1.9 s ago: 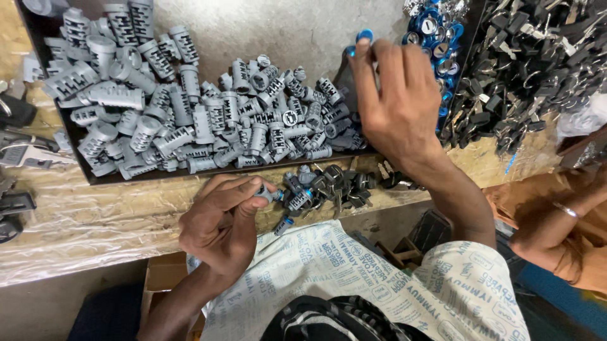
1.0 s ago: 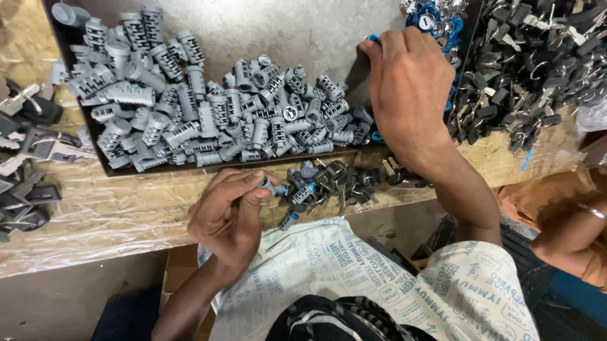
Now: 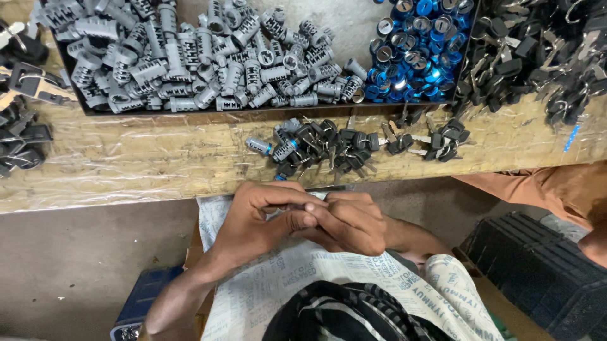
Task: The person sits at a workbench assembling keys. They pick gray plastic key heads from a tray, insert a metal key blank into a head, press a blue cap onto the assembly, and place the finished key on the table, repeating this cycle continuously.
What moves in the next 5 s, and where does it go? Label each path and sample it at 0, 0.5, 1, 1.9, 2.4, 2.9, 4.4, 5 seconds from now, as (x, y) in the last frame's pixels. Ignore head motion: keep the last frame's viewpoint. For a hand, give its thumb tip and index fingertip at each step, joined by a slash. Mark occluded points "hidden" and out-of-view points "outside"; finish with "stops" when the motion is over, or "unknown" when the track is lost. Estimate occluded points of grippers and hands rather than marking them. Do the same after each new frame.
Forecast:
gray plastic lock cylinder: (302, 196) (294, 209) (310, 213) (268, 183) (302, 172) (302, 221) (278, 153) hidden
blue metal cap: (309, 188) (305, 198) (317, 200) outside outside stops
blue metal cap: outside outside outside (330, 113) (307, 167) hidden (286, 151) hidden
left hand: (313, 219)/(320, 205) (308, 208)/(312, 197) (311, 218)/(316, 207) (264, 175)/(268, 164) (297, 171)/(296, 159) (303, 207)/(310, 183) (279, 155)/(283, 140) (289, 158)/(291, 139)
right hand: (301, 219)/(311, 203) (317, 211)/(295, 187) (334, 221)/(321, 195) outside (314, 175)/(317, 158) (301, 220)/(308, 204) (315, 152)/(333, 158) outside

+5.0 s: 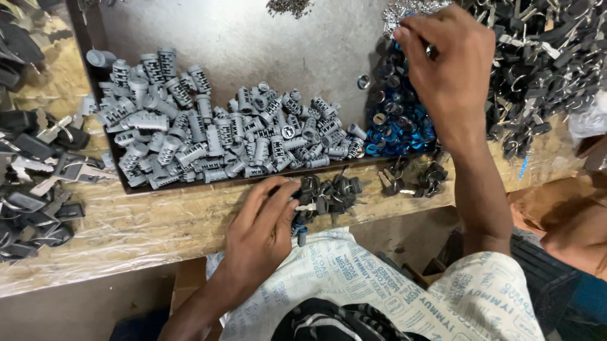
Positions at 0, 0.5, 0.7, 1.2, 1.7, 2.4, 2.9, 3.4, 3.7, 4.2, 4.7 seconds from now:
small silver metal plate: hidden hidden outside (306, 195) hidden hidden (299, 204) (295, 204) hidden hidden hidden
left hand: (290, 201)/(292, 184) (282, 196)/(281, 189) (289, 195)/(289, 187) (294, 194)/(302, 194) (268, 188)/(267, 183) (285, 201)/(288, 200) (293, 200)/(290, 197) (290, 197)/(288, 197) (274, 190)/(279, 191) (266, 182)/(268, 182) (259, 176)/(263, 178)
right hand: (395, 41)/(401, 33) (389, 13)/(389, 6) (403, 9)/(405, 7) (326, 181)/(317, 171) (332, 27)/(327, 10) (329, 188)/(320, 188) (309, 199)/(309, 194) (302, 202)/(306, 190) (313, 115)/(315, 110) outside outside

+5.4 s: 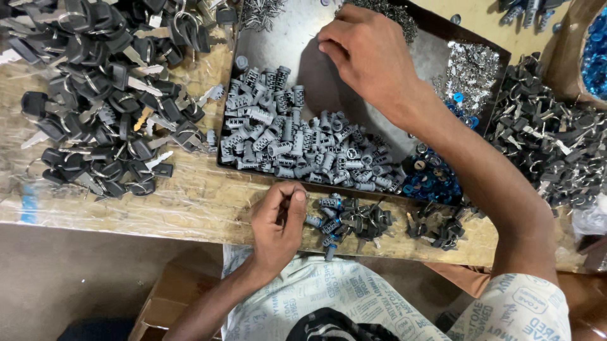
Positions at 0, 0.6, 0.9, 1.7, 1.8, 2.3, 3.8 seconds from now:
thin metal pin: (315, 37) (330, 147) (340, 225) hidden hidden hidden hidden
gray plastic lock cylinder: hidden hidden hidden hidden hidden (359, 135) (347, 230)
left hand: (301, 194)/(303, 197) (295, 197)/(301, 201) (325, 219)/(330, 223) (325, 222)/(330, 221) (324, 221)/(329, 220) (306, 204)/(307, 208) (337, 226)/(334, 233)
right hand: (329, 46)/(326, 41) (324, 116)/(327, 108) (339, 221)/(351, 222) (336, 228)/(340, 217) (334, 229)/(338, 214) (364, 136)/(368, 110) (349, 239)/(358, 218)

